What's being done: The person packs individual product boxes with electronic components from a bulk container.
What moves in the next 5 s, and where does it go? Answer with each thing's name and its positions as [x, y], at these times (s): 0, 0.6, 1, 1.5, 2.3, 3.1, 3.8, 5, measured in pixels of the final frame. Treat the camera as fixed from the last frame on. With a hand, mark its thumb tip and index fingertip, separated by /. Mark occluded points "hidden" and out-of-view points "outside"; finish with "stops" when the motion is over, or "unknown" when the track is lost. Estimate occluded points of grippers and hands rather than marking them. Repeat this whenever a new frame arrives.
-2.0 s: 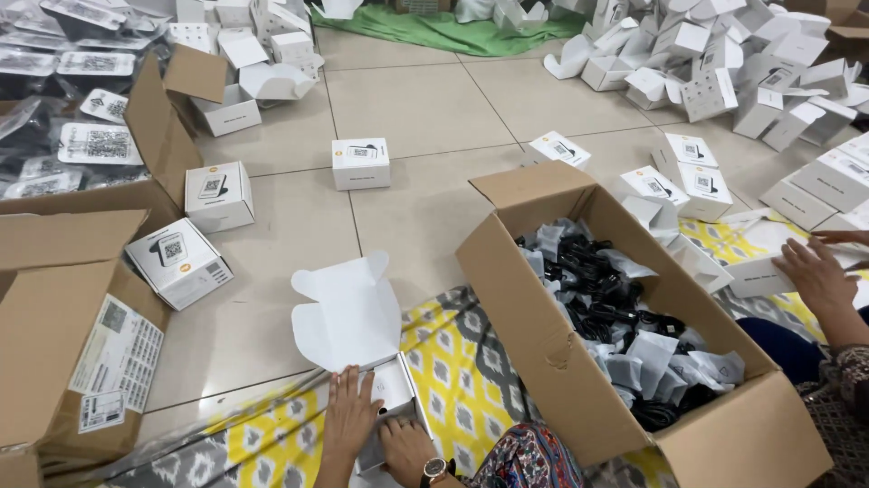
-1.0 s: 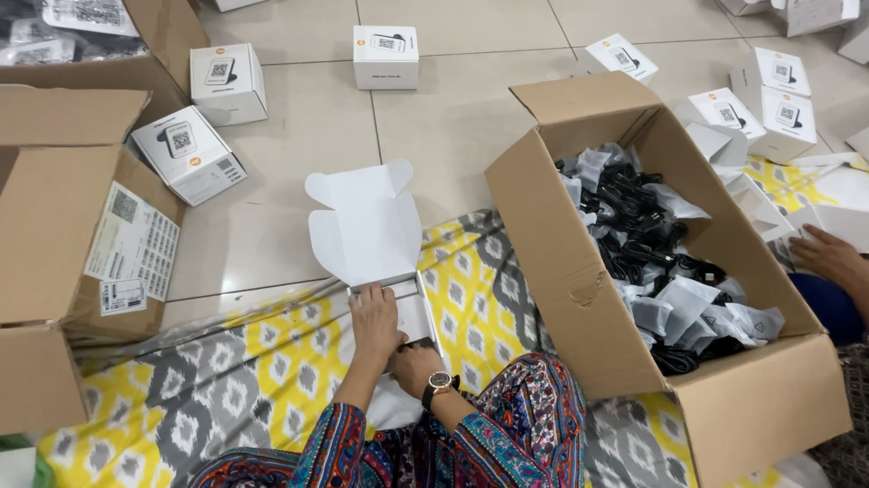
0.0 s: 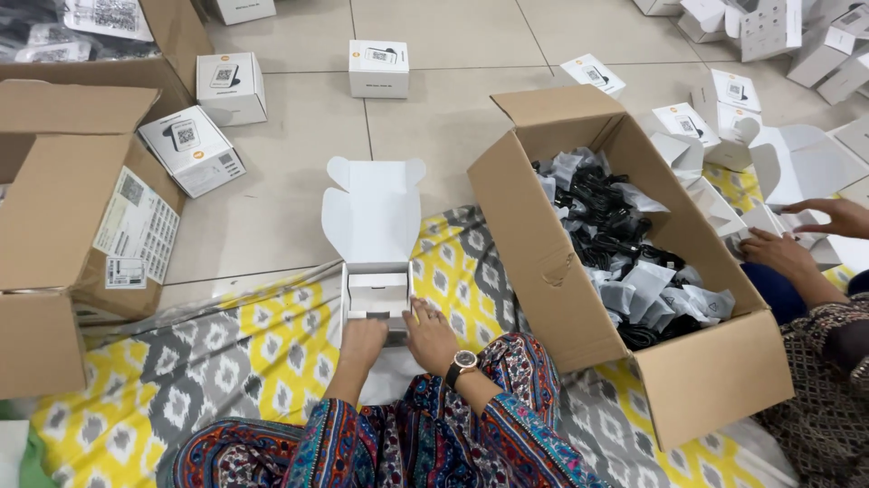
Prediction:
power adapter in translucent sleeve: hidden hidden hidden hidden hidden [586, 267] [614, 261] [616, 248]
coiled black cable: hidden hidden hidden hidden hidden [617, 264] [634, 257] [627, 254]
left hand: [378, 330]/[378, 337] [396, 318]/[377, 288] [590, 293]/[590, 257] [594, 286]/[587, 284] [582, 290]/[580, 291] [584, 301]/[585, 295] [625, 271]/[622, 249] [615, 256]/[625, 231]
right hand: [409, 337]/[409, 308] [417, 328]/[425, 287] [587, 260]/[595, 247] [587, 278]/[595, 273] [603, 269]/[611, 269] [609, 264]/[622, 269] [637, 255]/[635, 262] [623, 254]/[625, 262]

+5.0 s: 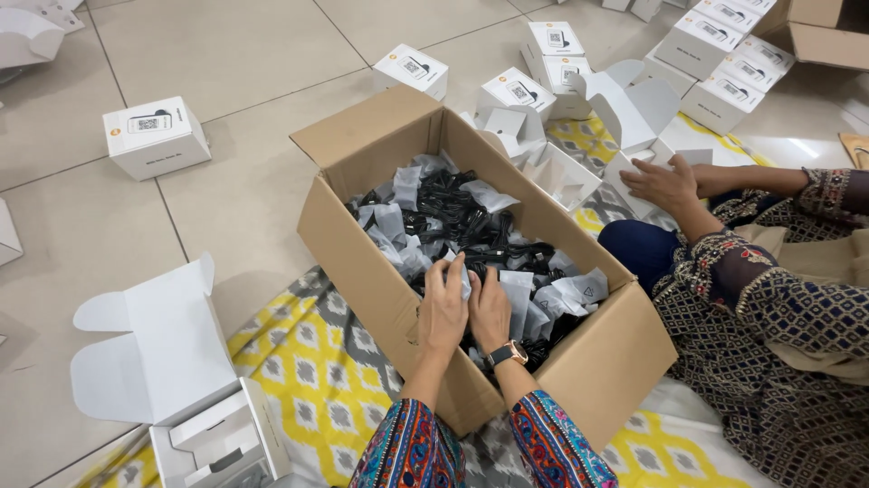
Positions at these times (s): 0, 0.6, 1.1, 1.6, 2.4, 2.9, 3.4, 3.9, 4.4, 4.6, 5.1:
power adapter in translucent sleeve: [455, 277] [396, 301] outside outside outside outside outside outside [213, 459] [211, 455] [242, 425]
coiled black cable: [482, 264] [479, 269] [310, 322] [215, 426] [224, 423] [216, 435] [227, 428] [227, 428] [227, 428] [227, 428] hidden
left hand: [458, 284]/[457, 255] [399, 306]/[388, 290] outside outside outside outside/[143, 486] outside outside/[179, 475] [220, 485]/[192, 450] [213, 478]/[189, 443] [227, 439]/[226, 413]
right hand: [472, 273]/[480, 276] [465, 279]/[473, 264] [303, 357]/[292, 336] [223, 431]/[185, 417] [198, 470]/[188, 442] [180, 484]/[186, 436] outside [207, 457]/[216, 470] [209, 432]/[224, 431] [251, 445]/[239, 396] [255, 445]/[255, 396]

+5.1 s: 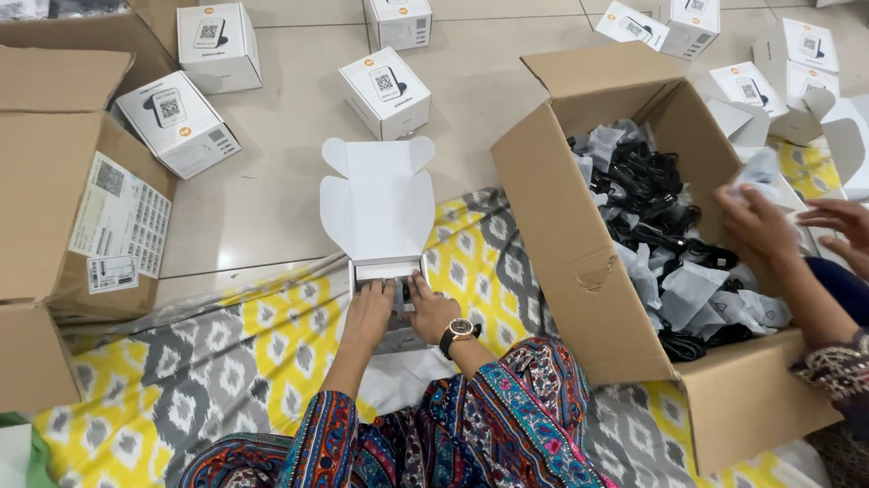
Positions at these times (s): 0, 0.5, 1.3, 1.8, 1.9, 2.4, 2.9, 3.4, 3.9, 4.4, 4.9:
left hand: [384, 302]/[388, 281] [384, 300]/[385, 283] [373, 326]/[368, 321] [378, 313]/[364, 306] [379, 310]/[365, 305] [378, 295]/[363, 276] [373, 313]/[373, 274] [375, 316]/[378, 282] [370, 313]/[378, 275] [379, 271]/[351, 259] [349, 271]/[343, 273]
right hand: [405, 316]/[413, 278] [409, 317]/[413, 276] [394, 318]/[407, 275] [399, 328]/[405, 277] [399, 325]/[404, 277] [400, 324]/[401, 282] [405, 320]/[398, 286] [405, 318]/[399, 286] [414, 324]/[415, 283] stops

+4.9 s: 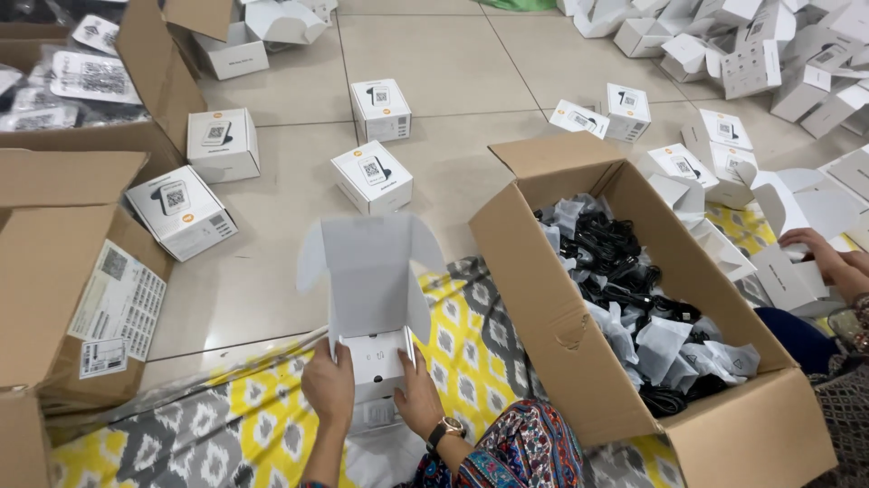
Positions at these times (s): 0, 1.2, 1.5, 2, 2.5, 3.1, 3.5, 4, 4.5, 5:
white product box with QR picture: [375, 363] [383, 369] [384, 368] [380, 379] [384, 383] [386, 382] [386, 383] [381, 360] [369, 317] [373, 335]
left hand: [340, 344]/[334, 346] [348, 382]/[344, 388] [345, 401]/[345, 401] [363, 379]/[339, 357] [365, 409]/[355, 403] [366, 407]/[355, 406] [367, 407]/[351, 400] [371, 389]/[346, 377] [356, 322]/[327, 329] [365, 351]/[323, 339]
right hand: [400, 393]/[403, 351] [416, 365]/[421, 362] [422, 383]/[420, 372] [386, 367]/[407, 320] [400, 402]/[423, 373] [404, 398]/[421, 394] [405, 396]/[419, 395] [407, 375]/[420, 367] [385, 317]/[407, 318] [396, 355]/[421, 311]

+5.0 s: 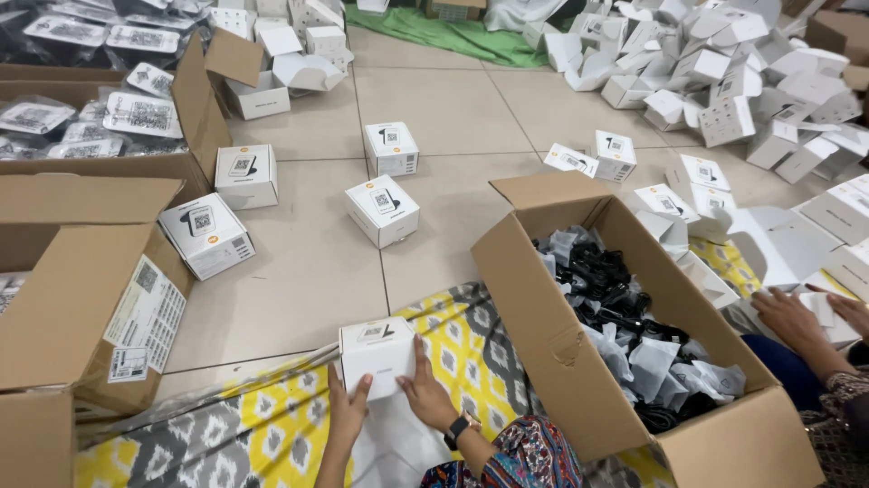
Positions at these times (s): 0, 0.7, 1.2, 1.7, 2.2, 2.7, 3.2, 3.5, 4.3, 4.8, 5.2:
white product box with QR picture: [377, 355] [290, 342] outside outside hidden hidden hidden hidden hidden hidden hidden
white product box with QR picture: [382, 210] [382, 210] [382, 210] [382, 210] [382, 210] [382, 210] [395, 195] [383, 213] [384, 268] [377, 362] [372, 380]
left hand: [368, 372]/[328, 360] [271, 396]/[258, 394] outside outside [286, 419]/[236, 411] [418, 366]/[402, 339] [416, 235]/[406, 198] [402, 261]/[393, 225] [371, 288]/[353, 284] [359, 383]/[316, 385] [367, 419]/[356, 423]
right hand: [399, 375]/[423, 333] [336, 362]/[338, 354] outside outside [308, 410]/[304, 407] [433, 342]/[440, 332] [412, 361]/[436, 299] [406, 359]/[428, 296] [408, 288]/[414, 289] [409, 377]/[398, 381] [400, 383]/[396, 395]

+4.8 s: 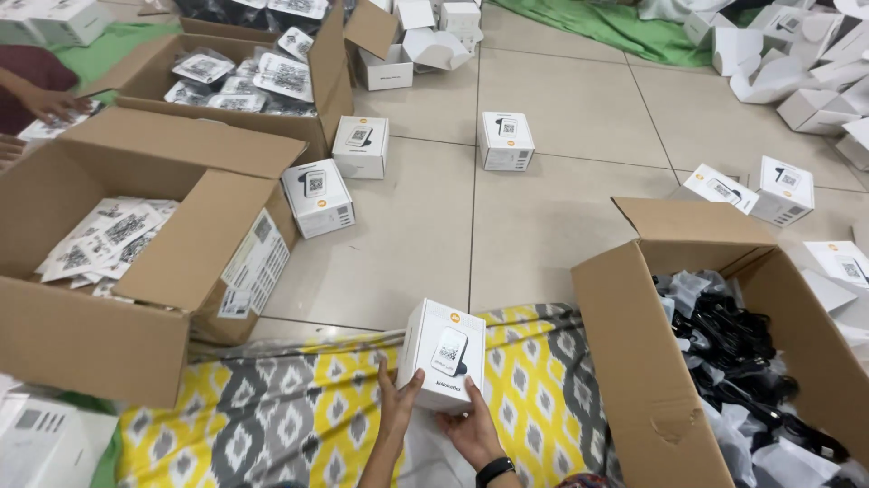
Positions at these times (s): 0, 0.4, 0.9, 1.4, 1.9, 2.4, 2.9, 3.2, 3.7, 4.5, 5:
white product box with QR picture: [443, 355] [434, 370] [436, 369] [437, 372] [429, 371] [438, 372] [449, 362] [444, 367] [463, 377] [454, 373] [456, 371]
left hand: [421, 371]/[382, 359] [421, 406]/[410, 405] [428, 417]/[430, 420] [431, 420]/[432, 426] [402, 402]/[414, 426] [409, 401]/[421, 424] [429, 405]/[448, 425] [430, 402]/[448, 424] [457, 415]/[486, 442] [443, 362]/[448, 335] [470, 385]/[453, 340]
right hand: [471, 379]/[458, 378] [460, 383]/[453, 391] [461, 383]/[453, 393] [463, 382]/[456, 396] [453, 386]/[452, 414] [457, 375]/[456, 393] [470, 429]/[458, 422] [434, 434]/[438, 431] [459, 412]/[459, 396] [444, 428]/[461, 382] [446, 429]/[458, 396]

